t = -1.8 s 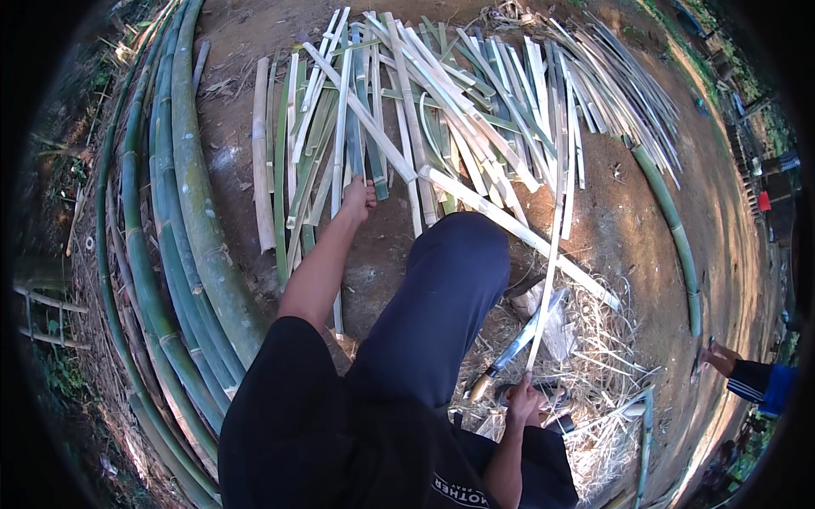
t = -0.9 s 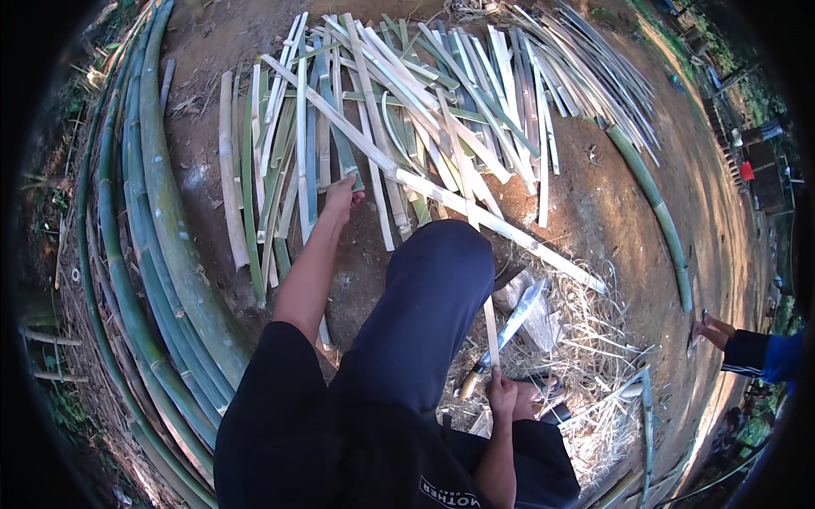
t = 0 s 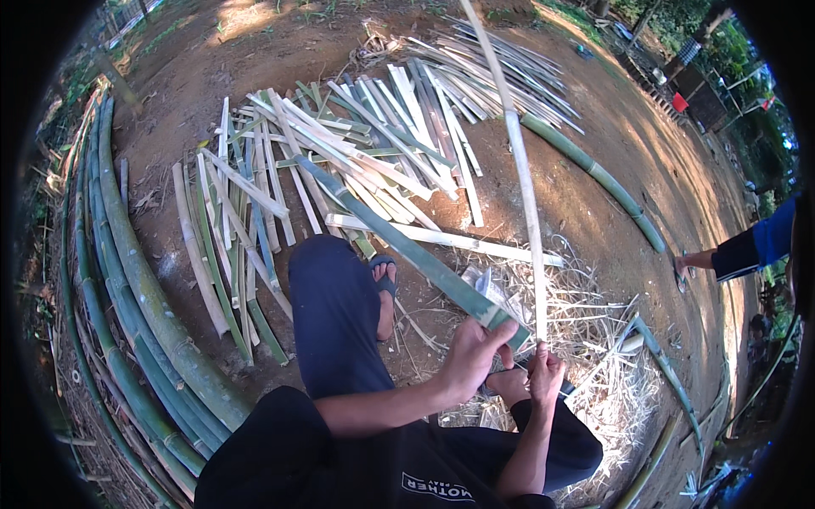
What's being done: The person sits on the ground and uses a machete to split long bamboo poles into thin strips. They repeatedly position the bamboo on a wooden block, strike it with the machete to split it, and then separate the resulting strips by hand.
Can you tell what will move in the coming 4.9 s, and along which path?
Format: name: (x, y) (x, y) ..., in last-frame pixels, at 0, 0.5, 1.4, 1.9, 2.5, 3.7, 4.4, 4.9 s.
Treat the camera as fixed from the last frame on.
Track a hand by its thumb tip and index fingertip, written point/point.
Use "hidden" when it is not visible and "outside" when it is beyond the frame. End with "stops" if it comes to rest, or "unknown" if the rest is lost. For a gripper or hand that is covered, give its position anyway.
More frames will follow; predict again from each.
pale bamboo strip: (523, 172) (537, 211) (437, 247) (435, 246) (440, 258) (454, 292) (484, 321) (481, 302)
green bamboo strip: (407, 248) (456, 273) (437, 264) (436, 255) (440, 265) (444, 310) (441, 324) (437, 314)
left hand: (512, 322)/(514, 330) (511, 386)/(507, 391) (460, 342)/(483, 346) (473, 337)/(486, 346) (474, 336)/(488, 346) (409, 247)/(432, 254) (379, 233)/(395, 237) (394, 243)/(393, 247)
right hand: (543, 341)/(532, 369) (565, 386)/(551, 418) (485, 360)/(493, 363) (482, 355)/(490, 343) (502, 353)/(492, 356) (501, 441)/(499, 450) (515, 436)/(515, 430) (516, 440)/(516, 433)

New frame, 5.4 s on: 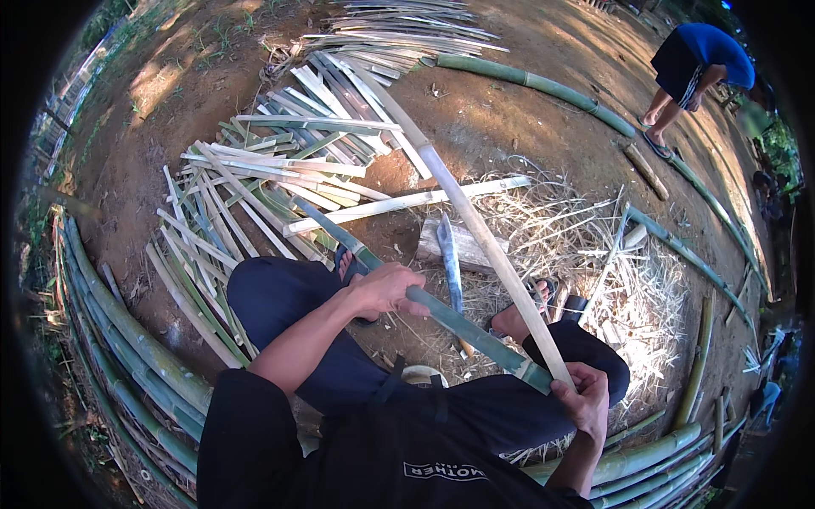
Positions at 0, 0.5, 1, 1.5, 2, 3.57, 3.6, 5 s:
pale bamboo strip: (469, 214) (726, 171) (651, 36) (368, 126) (340, 156) (314, 183) (312, 183) (315, 211)
green bamboo strip: (414, 294) (547, 171) (295, 134) (314, 154) (319, 168) (315, 195) (313, 195) (311, 220)
left hand: (423, 310)/(408, 298) (453, 179)/(399, 166) (217, 91)/(239, 90) (245, 118)/(259, 118) (225, 127)/(265, 110) (201, 136)/(227, 128) (202, 136)/(228, 128) (173, 148)/(198, 137)
right hand: (553, 382)/(554, 371) (627, 359)/(624, 350) (594, 329)/(588, 332) (564, 279)/(561, 299) (544, 281)/(545, 298) (506, 297)/(521, 289) (504, 300)/(519, 290) (480, 318)/(502, 294)

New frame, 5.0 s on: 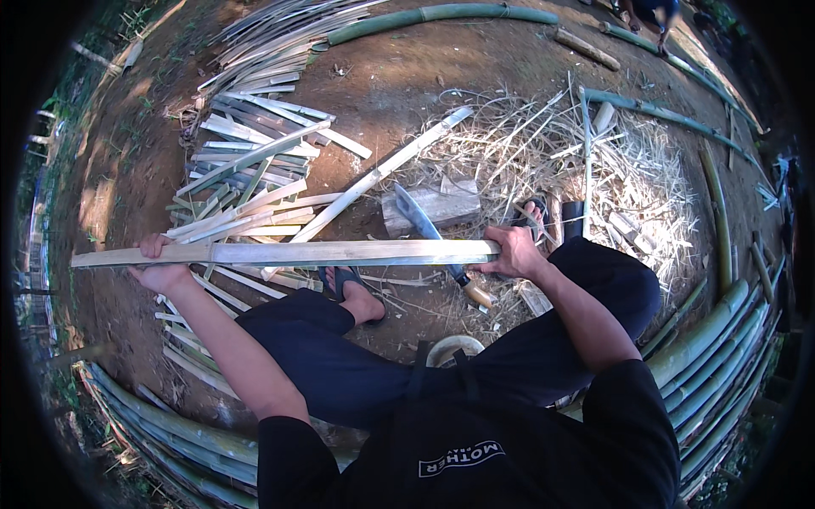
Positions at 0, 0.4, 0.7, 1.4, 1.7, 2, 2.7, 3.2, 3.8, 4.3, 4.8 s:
pale bamboo strip: (261, 255) (258, 261) (259, 262) (265, 266) (270, 263) (248, 253) (248, 226) (237, 231) (324, 57) (403, 90) (396, 103)
green bamboo strip: (261, 265) (258, 271) (260, 272) (272, 276) (279, 270) (248, 261) (257, 229) (246, 233) (77, 319) (168, 252) (270, 268)
left hand: (124, 266)/(137, 245) (123, 263)/(130, 252) (122, 264)/(129, 252) (123, 268)/(132, 259) (124, 264)/(133, 254) (136, 246)/(148, 232) (156, 223)/(170, 217) (150, 229)/(165, 221) (76, 291)/(93, 256) (174, 272)/(175, 280) (250, 306)/(251, 307)
right hand: (476, 274)/(489, 239) (462, 277)/(480, 246) (488, 228)/(477, 236) (501, 207)/(474, 245) (494, 213)/(474, 245) (494, 224)/(491, 245) (496, 228)/(500, 249) (480, 267)/(493, 249) (486, 237)/(502, 237) (461, 239)/(464, 258) (451, 256)/(452, 265)

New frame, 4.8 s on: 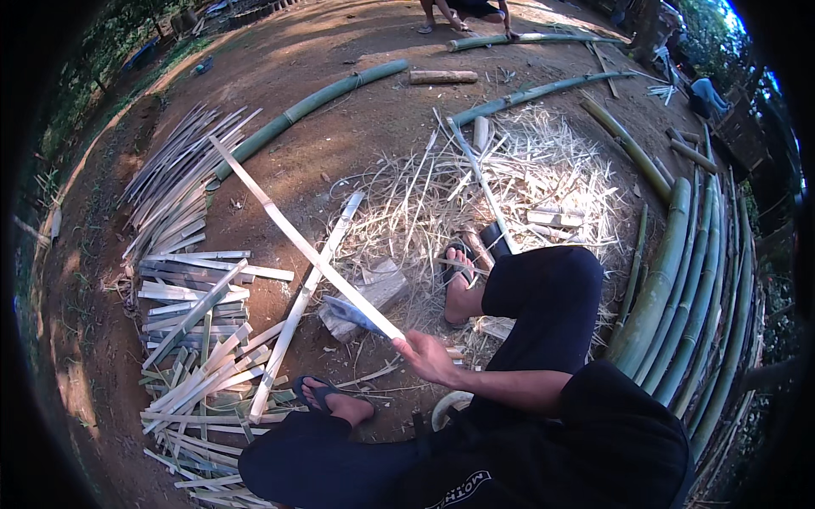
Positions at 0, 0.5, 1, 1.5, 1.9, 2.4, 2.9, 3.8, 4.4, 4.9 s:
pale bamboo strip: (287, 229) (213, 268) (154, 299) (271, 381) (270, 403) (280, 404) (285, 401) (282, 393) (284, 400) (286, 401)
machete with wooden handle: (376, 326) (376, 326) (376, 326) (393, 335) (411, 284) (364, 280) (363, 288) (358, 283) (359, 279) (354, 278)
left hand: (254, 451)/(256, 452) (170, 324)/(177, 320) (138, 264)/(155, 280) (237, 412)/(230, 423) (242, 437)/(239, 447) (256, 429)/(254, 440) (262, 426)/(258, 433) (327, 330)/(323, 349) stops
right hand: (395, 340)/(403, 345) (323, 389)/(337, 385) (376, 350)/(382, 338) (436, 359)/(441, 350) (423, 334)/(428, 336) (400, 314)/(403, 302) (394, 317)/(400, 305) (392, 313)/(402, 305) (384, 303)/(398, 298) (386, 305)/(399, 300)

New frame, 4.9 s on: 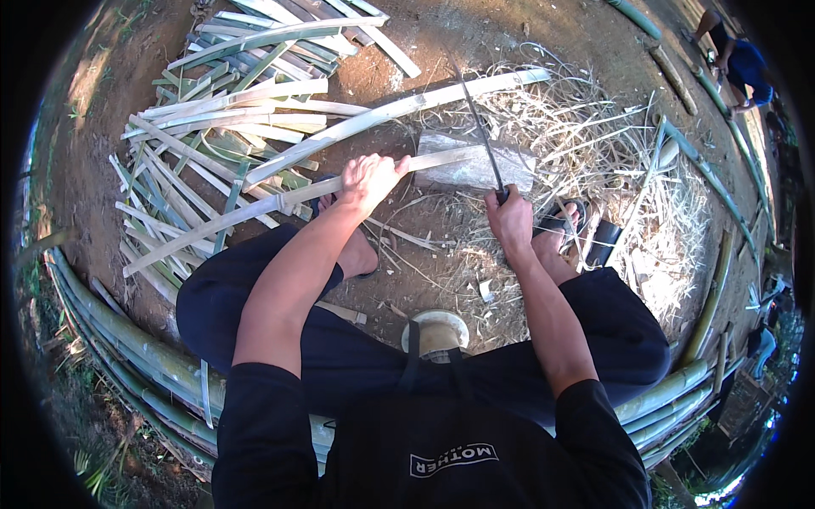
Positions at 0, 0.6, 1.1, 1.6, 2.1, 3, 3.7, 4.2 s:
pale bamboo strip: (299, 196) (295, 199) (308, 216) (307, 222) (305, 224) (311, 235) (305, 224) (292, 210)
machete with wooden handle: (485, 140) (555, 98) (485, 146) (501, 156) (499, 100) (483, 161) (491, 153) (483, 156)
left hand: (407, 162)/(383, 179) (412, 165)/(390, 179) (415, 186)/(393, 178) (408, 188)/(387, 184) (413, 185)/(392, 184) (414, 199)/(395, 192) (414, 178)/(393, 197) (415, 169)/(393, 189)
right hand: (490, 195)/(503, 201) (514, 171)/(524, 174) (495, 206)/(503, 208) (502, 190)/(508, 193) (501, 163)/(510, 169) (503, 213)/(514, 212) (505, 212)/(514, 216) (498, 215)/(509, 217)

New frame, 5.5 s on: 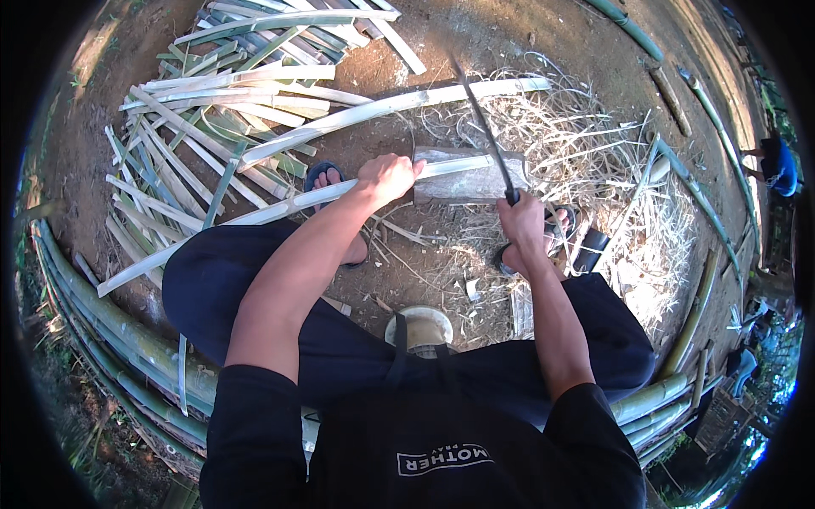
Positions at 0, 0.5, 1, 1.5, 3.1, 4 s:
pale bamboo strip: (299, 202) (276, 187) (295, 202) (317, 203) (218, 158) (95, 142)
machete with wooden handle: (490, 140) (490, 154) (483, 159) (483, 166) (509, 163) (481, 232)
left hand: (422, 161)/(399, 179) (429, 155)/(407, 168) (416, 175)/(390, 183) (416, 188)/(382, 202) (348, 151)/(328, 138) unknown
right hand: (502, 198)/(511, 205) (496, 212)/(504, 214) (491, 216)/(503, 219) (490, 222)/(501, 224) (499, 219)/(511, 219) (485, 140)/(489, 120)

